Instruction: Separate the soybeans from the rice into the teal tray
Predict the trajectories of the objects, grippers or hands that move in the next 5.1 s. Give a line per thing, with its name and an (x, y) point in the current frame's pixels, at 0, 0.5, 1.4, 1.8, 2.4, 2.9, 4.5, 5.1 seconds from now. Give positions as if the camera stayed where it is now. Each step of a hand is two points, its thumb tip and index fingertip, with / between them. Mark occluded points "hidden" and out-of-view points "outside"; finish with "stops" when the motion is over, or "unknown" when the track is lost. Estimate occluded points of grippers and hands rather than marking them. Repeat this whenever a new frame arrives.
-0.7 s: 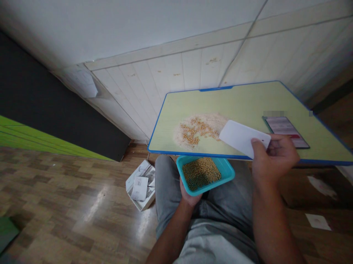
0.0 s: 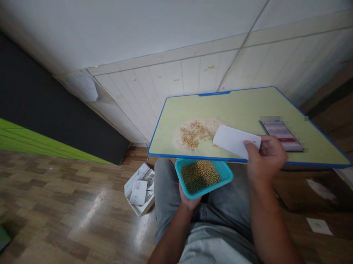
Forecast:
white flat plastic scraper: (237, 142) (232, 144) (242, 139) (239, 137) (234, 137) (231, 139) (229, 141) (226, 142)
right hand: (244, 141)/(250, 142) (240, 142)/(246, 143) (248, 138)/(258, 141) (244, 138)/(252, 139) (241, 138)/(246, 137) (238, 140)/(242, 139) (236, 140)/(242, 140) (233, 141)/(238, 140)

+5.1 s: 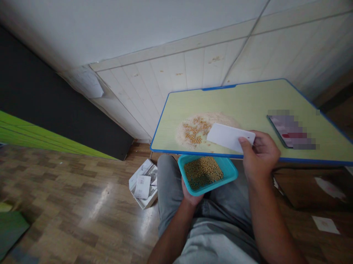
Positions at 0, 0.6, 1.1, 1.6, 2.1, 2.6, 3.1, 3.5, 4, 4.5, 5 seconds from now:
white flat plastic scraper: (231, 138) (228, 142) (228, 143) (236, 137) (233, 138) (231, 139) (229, 140) (228, 142) (228, 145) (225, 143) (224, 145)
right hand: (238, 137)/(244, 135) (236, 138)/(241, 138) (236, 139)/(242, 138) (245, 136)/(249, 136) (243, 136)/(248, 136) (240, 138)/(245, 137) (238, 138)/(243, 137) (237, 139)/(240, 137) (237, 141)/(241, 139) (233, 141)/(236, 139) (232, 141)/(235, 140)

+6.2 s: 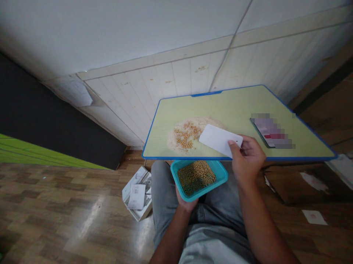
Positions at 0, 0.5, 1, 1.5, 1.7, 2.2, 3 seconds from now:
white flat plastic scraper: (221, 140) (213, 146) (212, 148) (208, 149) (210, 147) (223, 141) (219, 129)
right hand: (228, 140)/(232, 140) (220, 143)/(224, 142) (220, 145)/(223, 143) (216, 145)/(218, 144) (218, 145)/(221, 144) (229, 140)/(236, 144) (227, 129)/(229, 129)

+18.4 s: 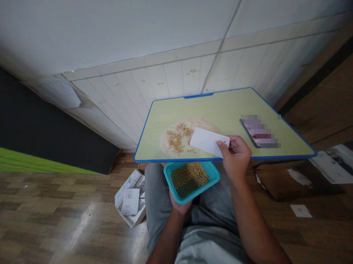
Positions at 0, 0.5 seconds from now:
white flat plastic scraper: (210, 142) (203, 146)
right hand: (216, 140)/(221, 142) (209, 144)/(213, 145)

